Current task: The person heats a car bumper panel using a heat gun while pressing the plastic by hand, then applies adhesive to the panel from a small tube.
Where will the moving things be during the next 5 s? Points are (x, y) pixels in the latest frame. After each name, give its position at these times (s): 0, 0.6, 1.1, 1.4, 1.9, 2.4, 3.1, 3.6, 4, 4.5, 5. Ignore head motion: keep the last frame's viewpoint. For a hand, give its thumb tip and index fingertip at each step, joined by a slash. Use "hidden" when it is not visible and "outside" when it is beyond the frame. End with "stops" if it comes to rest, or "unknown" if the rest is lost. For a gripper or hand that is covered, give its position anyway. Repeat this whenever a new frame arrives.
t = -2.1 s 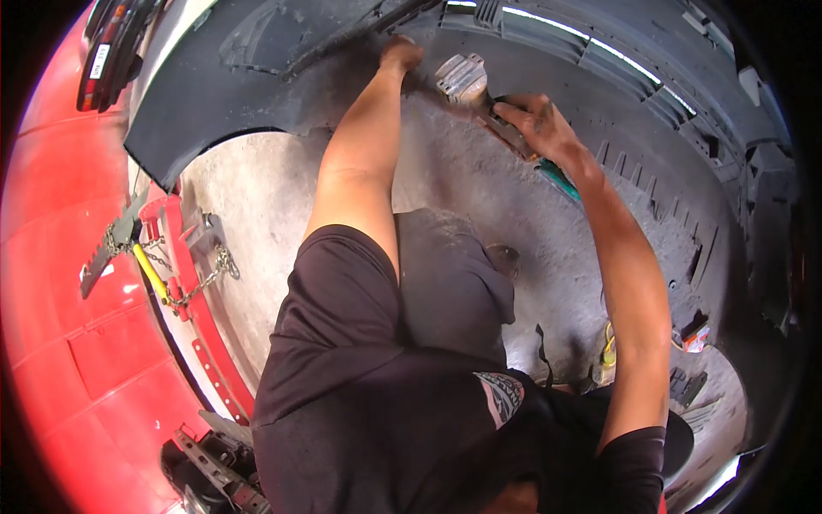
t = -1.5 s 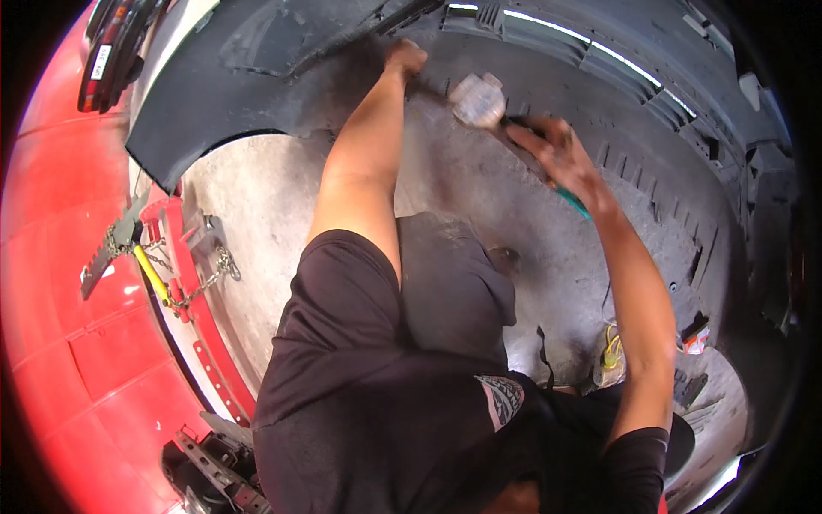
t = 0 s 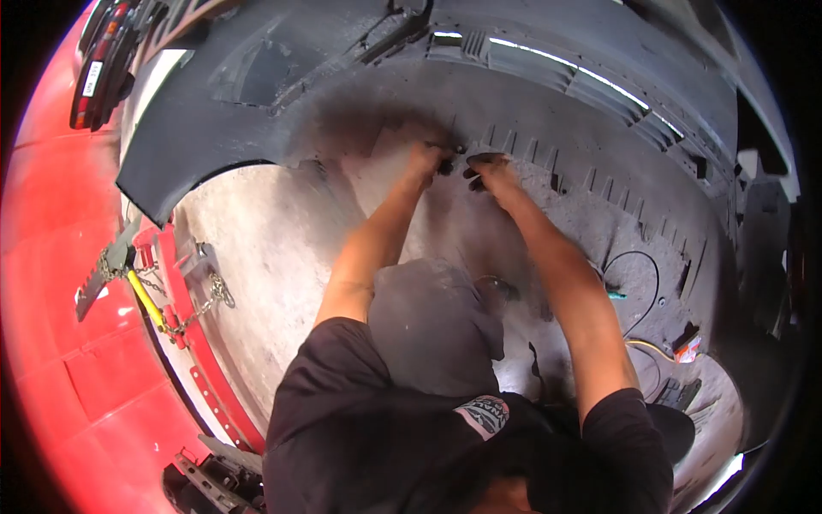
grey heat gun with teal cord sleeve: hidden hidden (584, 275) (584, 275) (566, 274) (547, 273) (555, 265) (555, 267) (553, 271) (555, 279) (611, 321)
small dark grey pressing block: (450, 150) (454, 152) (458, 158) (461, 160) (452, 157) (442, 149) (378, 132) (385, 131) (381, 139) (580, 185) (626, 269)
left hand: (450, 151)/(451, 148) (453, 153)/(453, 147) (455, 151)/(454, 148) (455, 151)/(456, 148) (452, 150)/(455, 149) (452, 154)/(442, 151) (396, 137)/(388, 132) (396, 151)/(393, 136) (375, 147)/(370, 143) (580, 188)/(583, 182) (634, 325)/(637, 320)
right hand: (471, 161)/(467, 163) (463, 148)/(465, 156) (464, 148)/(464, 157) (469, 167)/(473, 159) (467, 169)/(479, 157) (547, 282)/(539, 274) (605, 297)/(598, 275) (595, 302)/(589, 279) (578, 304)/(574, 284) (568, 326)/(567, 317) (707, 376)/(709, 370)

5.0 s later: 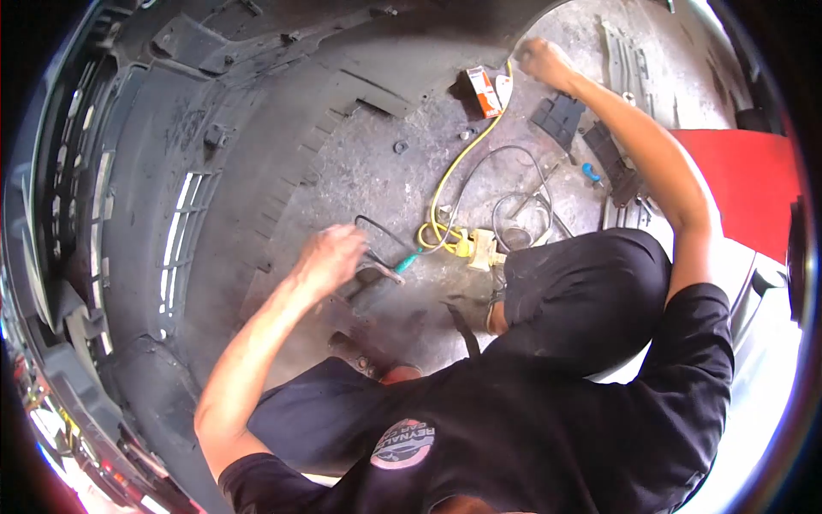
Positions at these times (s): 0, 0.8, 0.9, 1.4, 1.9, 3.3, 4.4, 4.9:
small white adhesive bottle: (503, 90) (503, 90) (503, 90) (503, 90) (501, 96) (414, 157) (310, 211) (301, 221)
orange and white adhesive carton: (483, 91) (477, 91) (473, 91) (429, 133) (471, 196) stops
small dark grey pressing block: (309, 246) (461, 175) (452, 149) (416, 141) hidden hidden hidden (274, 227)
left hand: (361, 249)/(361, 240) (474, 172)/(469, 165) (465, 152)/(455, 140) (444, 147)/(435, 135) (458, 192)/(448, 175) (424, 167)/(414, 157) (296, 225)/(295, 212) (281, 232)/(278, 228)
right hand: (522, 66)/(518, 58) (487, 113)/(490, 82) (487, 116)/(485, 81) (492, 127)/(477, 103) (505, 96)/(496, 90) (432, 159)/(423, 150) (326, 213)/(319, 205) (312, 220)/(304, 214)

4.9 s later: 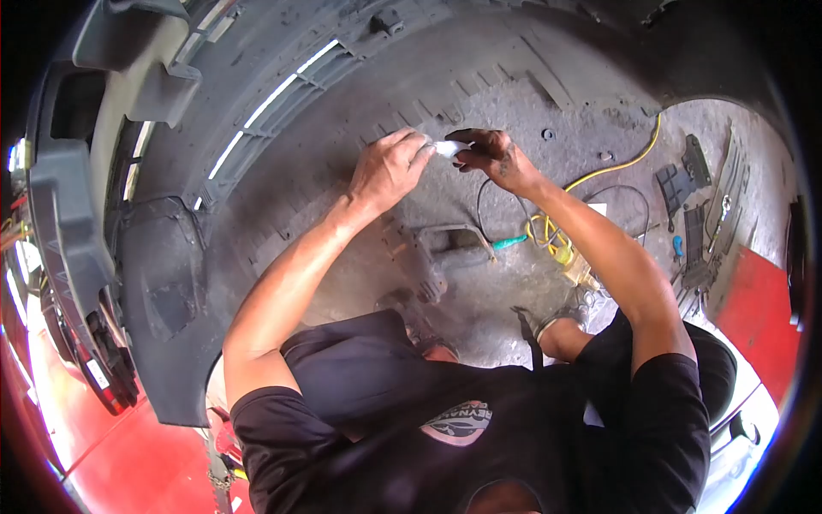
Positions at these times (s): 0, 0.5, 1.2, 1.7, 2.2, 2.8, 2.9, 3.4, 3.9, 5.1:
small white adhesive bottle: (448, 149) (481, 124) (476, 116) (474, 116) (474, 118) (477, 120) (480, 121) (390, 161) (364, 181) (364, 180)
small dark grey pressing block: (421, 139) (364, 122) (314, 149) (311, 151) (311, 154) (312, 155) (309, 154) (279, 164) (269, 175) (261, 184)
left hand: (427, 148)/(424, 142) (386, 140)/(365, 114) (322, 155)/(315, 143) (318, 156)/(312, 144) (320, 160)/(313, 149) (319, 162)/(313, 153) (317, 161)/(310, 152) (285, 172)/(280, 165) (275, 182)/(269, 173) (266, 191)/(260, 182)
right hand: (460, 154)/(451, 144) (489, 129)/(482, 118) (484, 115)/(476, 103) (485, 116)/(475, 103) (485, 116)/(477, 105) (485, 119)/(481, 107) (486, 121)/(481, 108) (396, 157)/(395, 144) (376, 173)/(367, 164) (376, 173)/(366, 166)

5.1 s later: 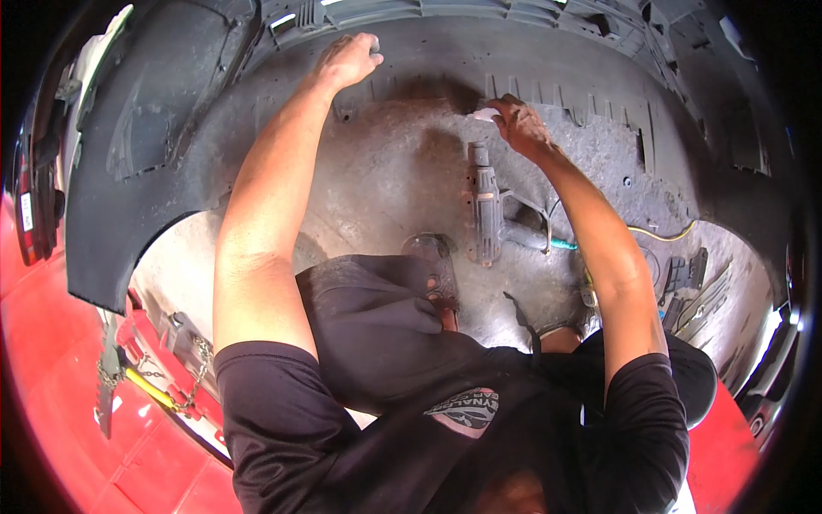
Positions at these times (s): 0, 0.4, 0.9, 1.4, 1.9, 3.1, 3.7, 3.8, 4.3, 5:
small white adhesive bottle: (485, 114) (489, 116) (447, 103) (366, 114) (363, 116) (398, 83) (571, 93) (582, 105) (672, 163) (664, 143)
small dark grey pressing block: (375, 46) (371, 47) (348, 48) (300, 67) hidden (342, 70) (558, 85) (570, 97) hidden hidden
left hand: (379, 56)/(371, 45) (374, 56)/(367, 45) (354, 58)/(346, 50) (303, 74)/(296, 65) unknown
right hand: (495, 117)/(487, 104) (497, 118)/(491, 104) (455, 105)/(454, 98) (374, 113)/(369, 102) (371, 115)/(364, 106) (411, 93)/(410, 85) (635, 135)/(643, 123) (670, 175)/(681, 172) (666, 165)/(679, 157) (666, 180)/(669, 166)

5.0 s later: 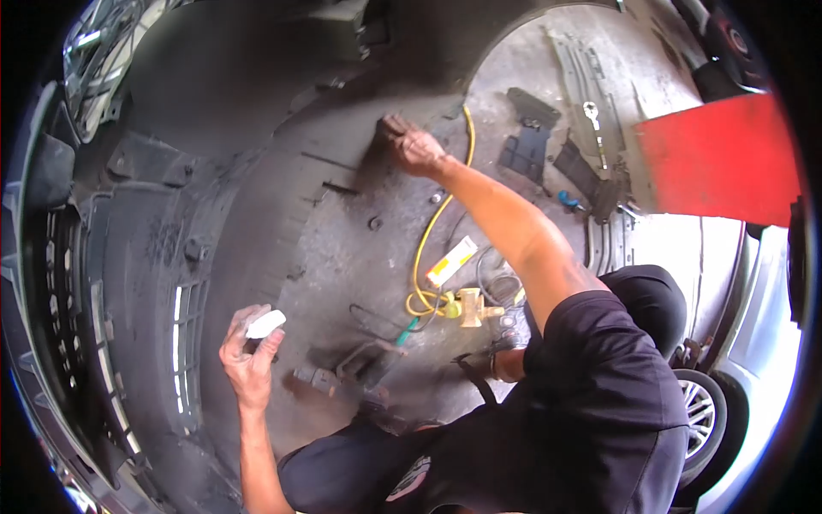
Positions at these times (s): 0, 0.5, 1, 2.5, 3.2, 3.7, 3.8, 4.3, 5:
small white adhesive bottle: (265, 324) (287, 319) (457, 432) (730, 446) outside outside outside hidden outside
left hand: (281, 330)/(269, 313) (301, 328)/(292, 306) (474, 443)/(471, 410) (720, 460)/(740, 421) outside outside outside unknown
right hand: (395, 146)/(384, 130) (357, 150)/(348, 136) (433, 320)/(434, 312) (654, 470)/(655, 458) outside (656, 513)/(655, 499) outside outside outside

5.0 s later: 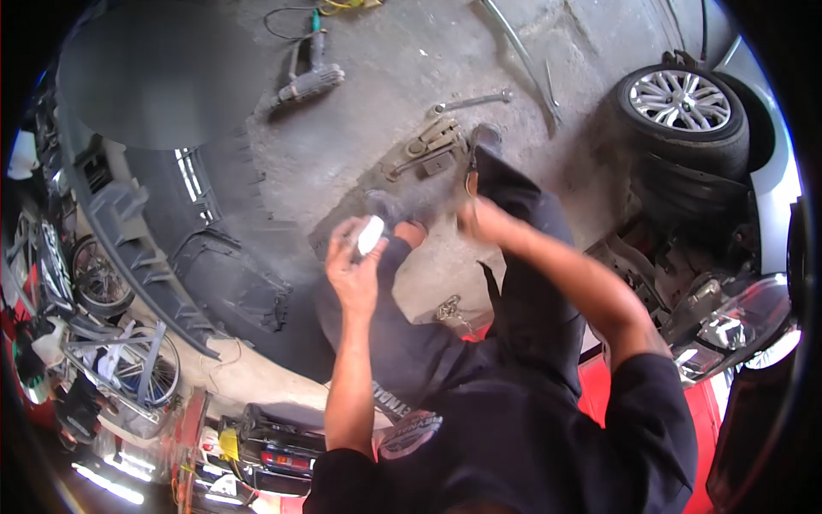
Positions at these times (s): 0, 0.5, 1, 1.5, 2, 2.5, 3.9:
small white adhesive bottle: (369, 235) (343, 102) (342, 91) (340, 94) (331, 101) (328, 102) (284, 197)
left hand: (383, 241)/(369, 223) (351, 107)/(344, 93) (352, 96)/(346, 84) (349, 99)/(344, 87) (342, 106)/(334, 94) (338, 107)/(331, 96) (296, 201)/(275, 193)
right hand: (461, 228)/(457, 219) (454, 116)/(453, 109) (474, 98)/(477, 82) (472, 93)/(472, 79) (456, 102)/(458, 96) (457, 101)/(457, 95) (264, 177)/(262, 174)

